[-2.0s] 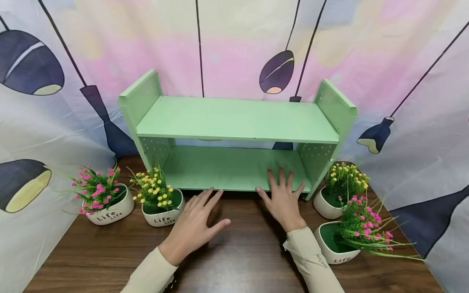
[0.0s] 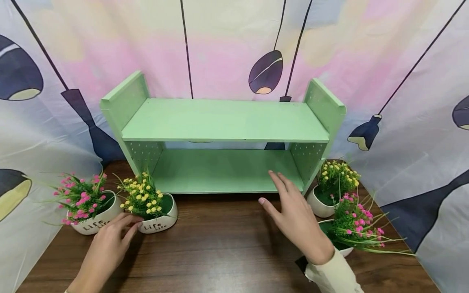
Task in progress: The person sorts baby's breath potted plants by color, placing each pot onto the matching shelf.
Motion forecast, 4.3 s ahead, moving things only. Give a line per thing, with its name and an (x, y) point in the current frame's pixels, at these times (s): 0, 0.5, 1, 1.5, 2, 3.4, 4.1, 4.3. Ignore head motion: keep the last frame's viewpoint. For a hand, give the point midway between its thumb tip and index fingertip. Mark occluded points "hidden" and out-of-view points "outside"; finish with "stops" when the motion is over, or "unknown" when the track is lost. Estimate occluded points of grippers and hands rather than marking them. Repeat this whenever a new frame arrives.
yellow flower plant in white pot: (153, 207) (153, 207) (153, 207) (152, 207) (152, 207) (182, 179) (196, 170) (197, 169)
left hand: (135, 225) (136, 225) (138, 225) (139, 224) (140, 225) (170, 195) (185, 182) (185, 181)
right hand: (259, 185) (309, 151) (334, 107) (337, 105) (329, 119) stops

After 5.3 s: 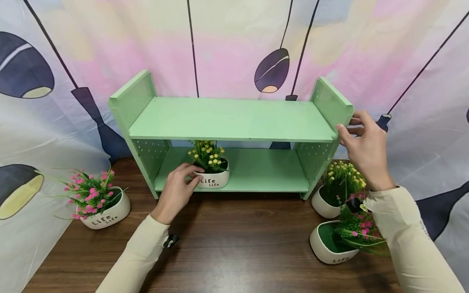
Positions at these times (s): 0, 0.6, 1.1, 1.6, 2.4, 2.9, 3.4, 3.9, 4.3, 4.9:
pink flower plant in white pot: (100, 203) (100, 203) (100, 203) (100, 203) (100, 203) (101, 203) (100, 203) (101, 206) (102, 204) (112, 198)
left hand: (197, 175) (163, 192) (105, 212) (65, 221) (72, 222) (78, 220) (76, 220) (79, 224) (81, 221) (82, 218)

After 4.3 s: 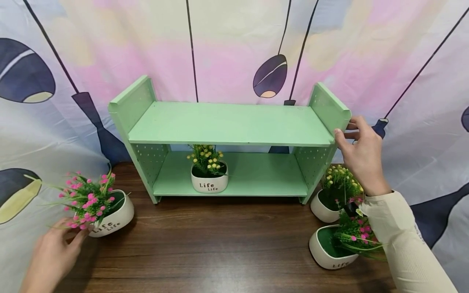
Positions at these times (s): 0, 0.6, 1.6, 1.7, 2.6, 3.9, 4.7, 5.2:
pink flower plant in white pot: (100, 208) (111, 202) (141, 170) (146, 167) (178, 128) (205, 103) stops
left hand: (78, 226) (80, 222) (116, 192) (121, 187) (151, 149) (185, 113) stops

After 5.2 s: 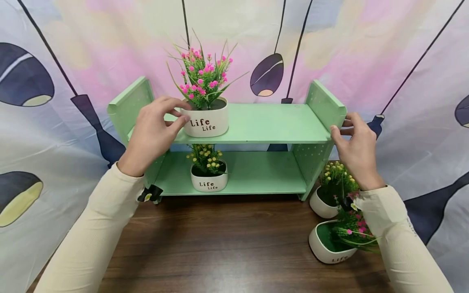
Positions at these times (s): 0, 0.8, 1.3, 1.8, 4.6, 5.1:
pink flower plant in white pot: (341, 236) (341, 236) (341, 236) (341, 236) hidden (325, 225)
left hand: (183, 113) (131, 98) (111, 104) stops

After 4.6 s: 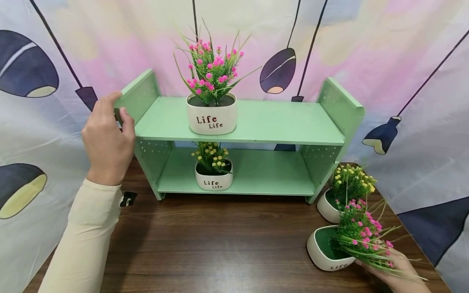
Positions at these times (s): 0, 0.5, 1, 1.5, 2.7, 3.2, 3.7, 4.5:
pink flower plant in white pot: hidden (335, 232) (327, 208) (323, 175) (306, 104) (293, 101) stops

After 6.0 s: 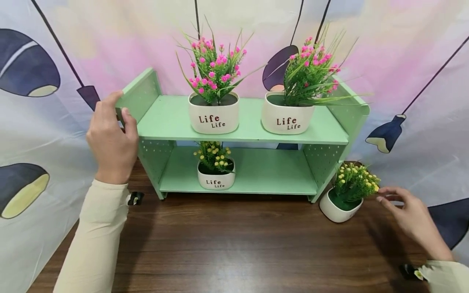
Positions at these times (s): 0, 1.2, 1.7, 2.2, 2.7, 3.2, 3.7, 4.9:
yellow flower plant in white pot: (346, 195) (349, 201) (337, 208) (318, 215) (302, 211) (301, 212) (294, 199) (279, 168)
right hand: (374, 195) (352, 217) (338, 226) (322, 234) (303, 232) (302, 231) (296, 219) (277, 182)

